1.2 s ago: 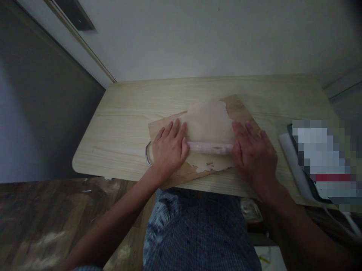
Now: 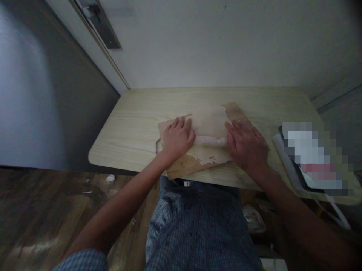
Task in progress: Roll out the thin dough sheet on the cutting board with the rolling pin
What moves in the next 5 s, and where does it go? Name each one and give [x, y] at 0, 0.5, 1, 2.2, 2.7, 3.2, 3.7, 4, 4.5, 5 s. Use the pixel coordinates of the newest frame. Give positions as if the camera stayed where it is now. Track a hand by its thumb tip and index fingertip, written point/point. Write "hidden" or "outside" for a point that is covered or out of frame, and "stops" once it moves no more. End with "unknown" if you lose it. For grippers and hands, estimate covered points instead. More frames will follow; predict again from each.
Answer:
wooden rolling pin: [210, 141] [210, 142] [207, 132] [208, 139] [208, 130] [208, 130] [210, 130] [210, 133] [209, 137] [208, 137]
left hand: [193, 131]/[191, 120] [194, 127]/[189, 115] [191, 108]/[188, 108] [192, 127]/[191, 118] [195, 112]/[192, 109] [200, 117]/[197, 115] [207, 114]/[201, 111] [206, 121]/[203, 115] [204, 129]/[202, 119] [204, 128]/[201, 118]
right hand: [228, 136]/[226, 124] [228, 138]/[224, 125] [229, 123]/[226, 114] [225, 136]/[224, 124] [223, 119]/[222, 108] [218, 121]/[218, 117] [215, 119]/[217, 111] [215, 126]/[215, 116] [215, 132]/[213, 120] [214, 133]/[214, 123]

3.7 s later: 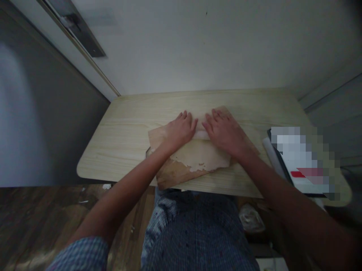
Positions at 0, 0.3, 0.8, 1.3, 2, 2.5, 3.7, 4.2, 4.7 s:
wooden rolling pin: [201, 135] [200, 139] [199, 144] [199, 143] [201, 134] [202, 133] [200, 145] stops
left hand: [196, 120]/[192, 116] [195, 128]/[193, 121] [194, 137]/[192, 125] [193, 135]/[191, 125] [197, 121]/[190, 114] [198, 120]/[192, 110] [198, 139]/[196, 129] [198, 137]/[196, 127] [198, 136]/[197, 125]
right hand: [205, 125]/[207, 116] [205, 133]/[205, 121] [204, 139]/[203, 127] [204, 140]/[204, 128] [203, 123]/[204, 117] [204, 122]/[206, 111] [202, 141]/[202, 129] stops

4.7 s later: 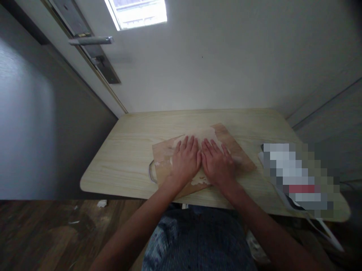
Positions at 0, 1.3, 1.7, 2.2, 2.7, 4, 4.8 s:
wooden rolling pin: [200, 158] hidden [202, 155] [198, 170] [195, 163] [193, 169] [197, 182]
left hand: [199, 150]/[197, 140] [200, 133]/[195, 126] [199, 141]/[196, 135] [191, 178]/[191, 163] [179, 173]/[177, 160] [173, 173]/[173, 157] [175, 199]/[175, 179]
right hand: [203, 153]/[201, 142] [205, 133]/[204, 126] [204, 145]/[203, 139] [208, 183]/[202, 167] [216, 143]/[213, 137] [215, 165]/[213, 153] [224, 190]/[219, 173]

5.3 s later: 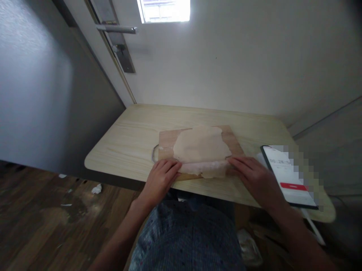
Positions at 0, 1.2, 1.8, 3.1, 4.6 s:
wooden rolling pin: [203, 166] [204, 149] [209, 156] [230, 135] [228, 138]
thin dough sheet: [201, 149] [201, 149] [201, 149] [201, 152] [193, 146]
left hand: [180, 173]/[183, 164] [187, 139]/[180, 127] [194, 153]/[193, 139] [167, 142]/[170, 139] [178, 135]/[165, 124]
right hand: [235, 168]/[229, 161] [224, 135]/[223, 125] [230, 149]/[225, 138] [238, 156]/[239, 164] [238, 158]/[237, 163]

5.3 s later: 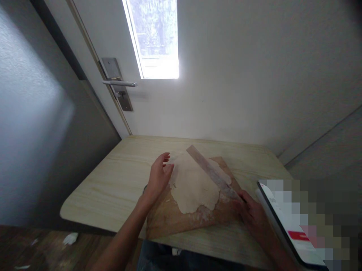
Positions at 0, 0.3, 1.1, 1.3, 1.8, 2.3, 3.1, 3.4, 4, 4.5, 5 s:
wooden rolling pin: [215, 176] [207, 192] [216, 200] [209, 195] [216, 187] [217, 187] [214, 194] [218, 197] [214, 201] [212, 215] [207, 225]
thin dough sheet: [196, 180] [197, 183] [199, 182] [198, 180] [196, 183] [196, 183] [189, 176] [194, 183] stops
left hand: [172, 164]/[170, 155] [180, 169]/[183, 168] [194, 172]/[195, 170] [183, 167]/[183, 159] [169, 170]/[168, 167] [173, 169]/[171, 165] [171, 162]/[171, 151] [195, 164]/[196, 159] [198, 170]/[195, 159] [193, 196]/[189, 177] [185, 210]/[184, 186]
right hand: [233, 199]/[230, 200] [223, 198]/[224, 200] [240, 196]/[240, 212] [236, 198]/[237, 212] [239, 190]/[243, 213] [239, 191]/[240, 213] [238, 196]/[240, 214] [237, 197]/[243, 215] [238, 207]/[241, 219] [235, 221]/[238, 232] [232, 233]/[241, 244]

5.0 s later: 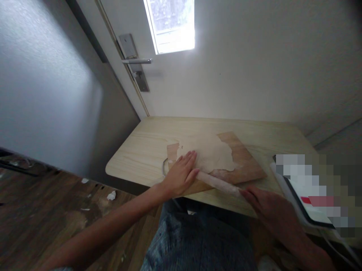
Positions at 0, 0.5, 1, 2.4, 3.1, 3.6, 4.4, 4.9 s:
wooden rolling pin: [218, 184] [228, 173] [226, 176] [222, 169] [222, 173] [222, 180] [212, 192] [211, 160]
left hand: [199, 170]/[198, 155] [218, 147]/[218, 139] [217, 156]/[216, 143] [208, 147]/[206, 138] [216, 148]/[215, 136] [210, 163]/[209, 147] [198, 195]/[196, 167] [197, 173]/[192, 155]
right hand: [240, 190]/[248, 201] [244, 177]/[248, 188] [244, 182]/[251, 194] [231, 180]/[235, 180] [233, 187]/[246, 192] [233, 196]/[245, 200] [225, 206]/[239, 209] [222, 162]/[233, 157]

